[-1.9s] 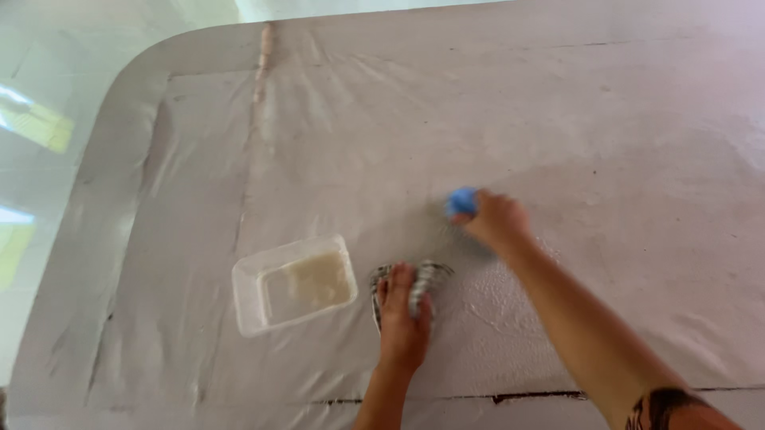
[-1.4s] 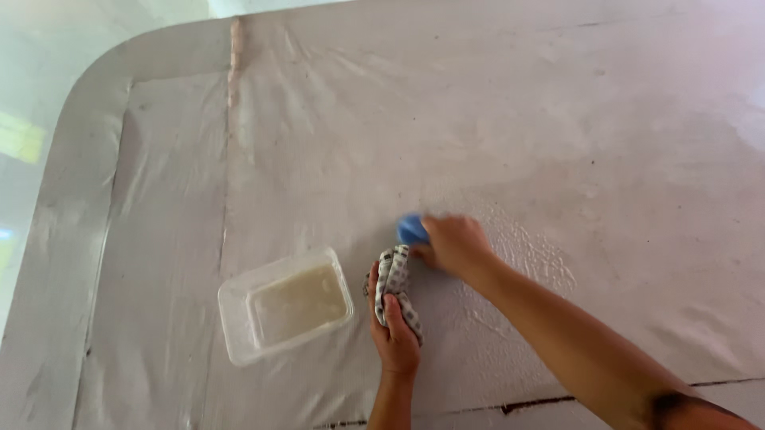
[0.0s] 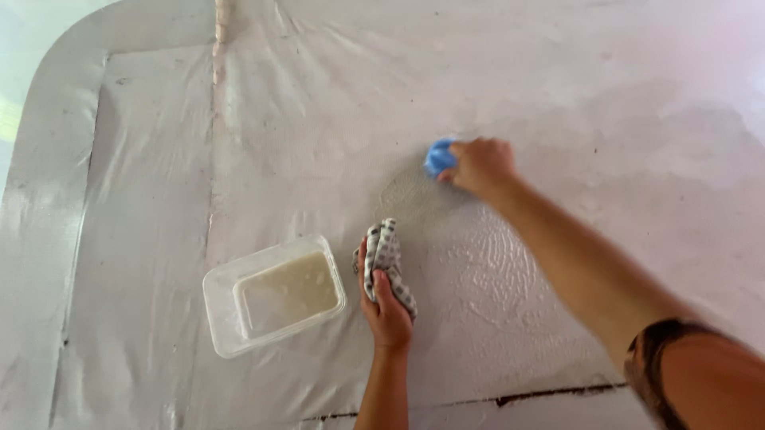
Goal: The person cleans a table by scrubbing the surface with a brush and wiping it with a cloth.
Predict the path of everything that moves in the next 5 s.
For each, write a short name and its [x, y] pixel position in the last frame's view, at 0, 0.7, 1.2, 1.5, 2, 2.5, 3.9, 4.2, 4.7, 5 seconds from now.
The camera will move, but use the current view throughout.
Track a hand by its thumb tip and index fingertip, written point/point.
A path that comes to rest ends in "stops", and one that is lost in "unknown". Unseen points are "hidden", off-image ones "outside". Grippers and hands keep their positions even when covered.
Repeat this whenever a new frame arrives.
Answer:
blue scrub brush: [454, 162] [447, 161] [465, 239] [486, 201] [458, 240] [450, 306] [507, 369] [482, 373] [505, 369] [533, 363]
checkered cloth: [386, 265] [389, 263] [384, 262] [385, 265] [389, 269] [379, 297] [403, 367] [430, 367] [445, 363] [450, 363]
left hand: [377, 271]/[369, 241] [379, 268]/[372, 237] [376, 268]/[371, 238] [375, 271]/[370, 240] [376, 272]/[376, 244] [364, 304]/[374, 277] [390, 377]/[393, 333] [418, 372]/[420, 328] [433, 371]/[431, 326] [438, 373]/[434, 329]
right hand: [433, 188]/[455, 168] [421, 192]/[431, 173] [457, 256]/[472, 240] [474, 218]/[491, 208] [462, 245]/[462, 237] [447, 310]/[457, 278] [496, 401]/[507, 372] [477, 396]/[486, 372] [504, 395]/[514, 376] [532, 388]/[545, 368]

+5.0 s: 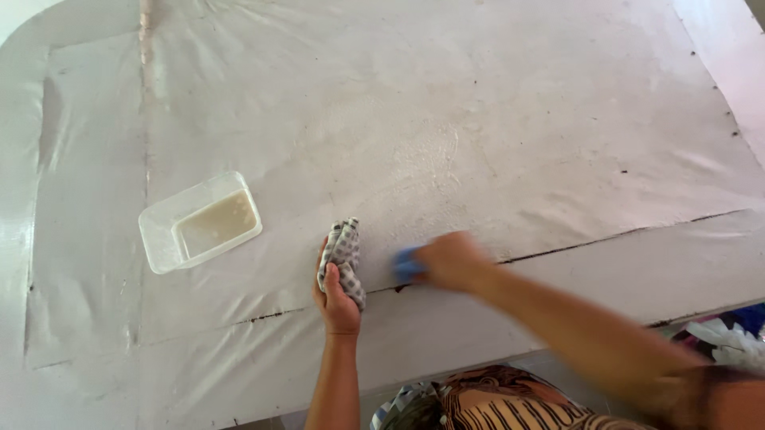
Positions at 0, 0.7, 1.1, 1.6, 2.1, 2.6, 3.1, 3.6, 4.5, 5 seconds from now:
blue scrub brush: [423, 264] [442, 261] [420, 273] [478, 245] [477, 198] [426, 185] [416, 164] [424, 150] [398, 133] [386, 150]
checkered cloth: [343, 260] [342, 262] [345, 260] [365, 253] [363, 252] [343, 234] [310, 220] [291, 201] [304, 179] [298, 175]
left hand: [329, 265]/[331, 238] [329, 267]/[327, 241] [334, 265]/[333, 238] [354, 259]/[351, 232] [350, 257]/[351, 231] [329, 241]/[329, 215] [292, 223]/[298, 198] [272, 206]/[273, 186] [291, 182]/[286, 167] [281, 179]/[277, 162]
right hand: [422, 282]/[435, 268] [446, 268]/[433, 264] [418, 289]/[423, 278] [474, 260]/[479, 247] [467, 209]/[476, 201] [415, 202]/[430, 195] [400, 173]/[415, 170] [412, 169]/[430, 160] [384, 138]/[402, 129] [377, 157]/[396, 149]

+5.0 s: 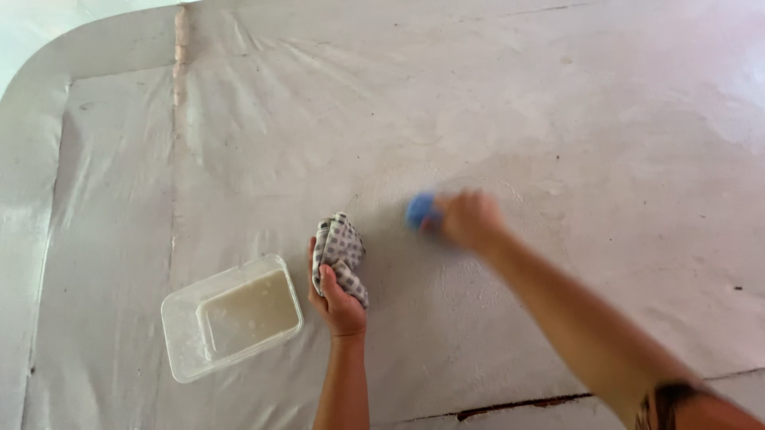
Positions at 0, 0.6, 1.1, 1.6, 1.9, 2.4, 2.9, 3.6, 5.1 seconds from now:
blue scrub brush: [436, 216] [450, 238] [428, 213] [479, 185] [541, 223] [605, 235] [647, 238] [636, 250] [661, 273]
checkered cloth: [341, 257] [333, 258] [311, 262] [339, 228] [342, 205] [456, 170] [549, 206] [380, 248] [386, 296]
left hand: [322, 266]/[316, 237] [311, 271]/[307, 240] [289, 275]/[277, 247] [380, 230]/[309, 213] [373, 192]/[326, 176] [483, 167]/[466, 140] [547, 191]/[545, 219] [394, 244]/[375, 221] [393, 295]/[372, 271]
right hand: [426, 225]/[447, 214] [445, 239]/[449, 231] [413, 223]/[424, 207] [466, 167]/[477, 176] [537, 204]/[539, 216] [608, 212]/[610, 225] [669, 215]/[658, 233] [657, 226]/[647, 245] [687, 251]/[675, 273]

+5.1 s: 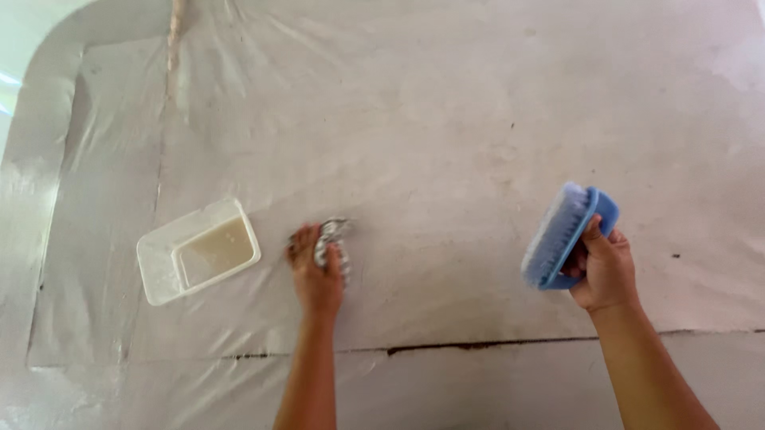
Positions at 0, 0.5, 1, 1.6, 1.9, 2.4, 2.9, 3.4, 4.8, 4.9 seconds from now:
blue scrub brush: [569, 236] [579, 243] [606, 236] [603, 262] [618, 265] [651, 263] [643, 255] [617, 250] [577, 222] [599, 210]
checkered cloth: [325, 247] [450, 239] [495, 240] [355, 298] [437, 293] [539, 293] [310, 253] [436, 225] [515, 251] [506, 250]
left hand: [331, 247]/[315, 225] [463, 240]/[451, 215] [476, 225]/[489, 241] [366, 301]/[361, 274] [453, 301]/[447, 269] [556, 290]/[542, 257] [295, 248]/[283, 232] [452, 222]/[434, 201] [491, 232]/[470, 213] [485, 239]/[460, 223]
right hand: [593, 215]/[583, 237] [604, 218]/[593, 240] [643, 210]/[624, 239] [641, 240]/[623, 265] [658, 242]/[636, 266] [688, 232]/[667, 262] [686, 228]/[662, 259] [658, 223]/[637, 253] [524, 232]/[563, 217] [539, 222]/[584, 206]

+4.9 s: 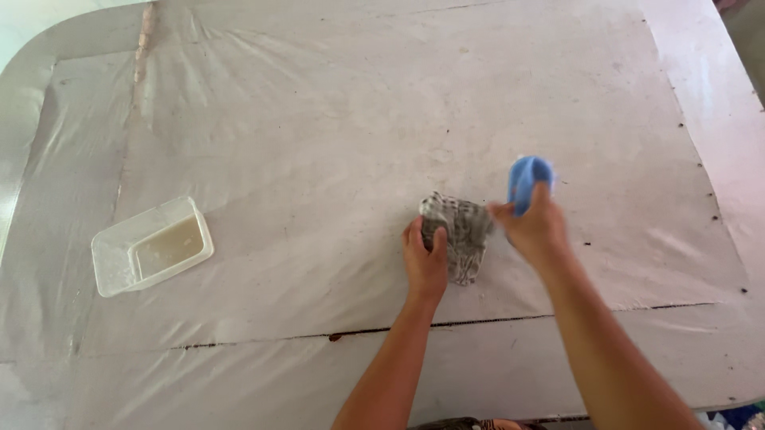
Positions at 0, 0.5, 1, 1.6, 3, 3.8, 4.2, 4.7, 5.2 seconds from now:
blue scrub brush: [530, 193] [480, 240] [494, 234] [494, 234] [494, 234] [381, 162] [333, 190] [335, 183] [455, 183]
checkered cloth: [455, 235] [439, 240] [439, 240] [439, 240] [439, 240] [364, 274] [350, 262] [354, 255] [390, 248]
clear plastic tub of soapy water: [153, 246] [153, 246] [153, 246] [182, 238] [341, 171] stops
left hand: [440, 230]/[419, 217] [404, 245]/[383, 224] [197, 271]/[151, 265] [151, 268]/[132, 256] [367, 237]/[356, 246] [354, 276]/[360, 260] [336, 259]/[354, 254] [345, 253]/[359, 247] [381, 245]/[387, 239]
right hand: [483, 209]/[521, 195] [462, 230]/[491, 204] [306, 221]/[330, 175] [230, 239]/[238, 200] [485, 212]/[525, 186] [382, 187]/[379, 154] [341, 201]/[335, 181] [344, 196]/[340, 175] [435, 198]/[471, 186]

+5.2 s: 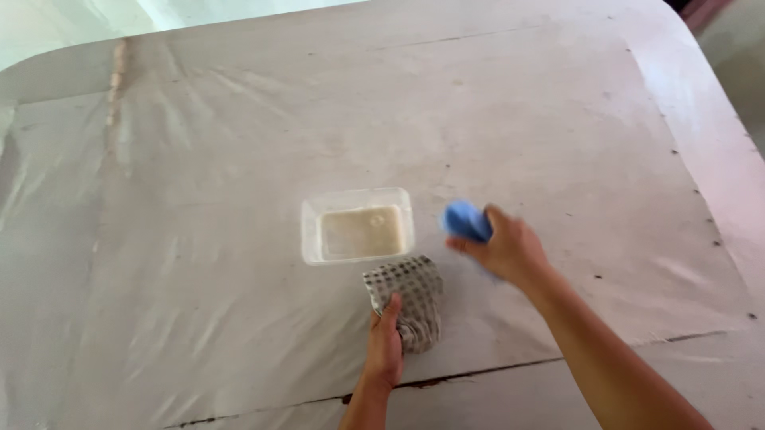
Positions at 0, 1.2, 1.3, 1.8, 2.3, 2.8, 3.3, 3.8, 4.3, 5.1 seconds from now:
blue scrub brush: [476, 232] [473, 182] [439, 197] [441, 227] [464, 198] [496, 181] [481, 176] [440, 195] [435, 221] [419, 221]
checkered cloth: [406, 301] [393, 274] [392, 273] stops
left hand: [394, 297]/[395, 284] [369, 279]/[362, 268] [367, 278]/[361, 267] [377, 274]/[366, 271] stops
right hand: [451, 244]/[486, 228] [452, 195]/[476, 186] [418, 212]/[444, 196] [428, 239]/[452, 221] [439, 210]/[470, 198] [468, 190]/[491, 182] [459, 183]/[483, 178] [419, 208]/[447, 194] [420, 235]/[435, 224] [410, 233]/[432, 210]

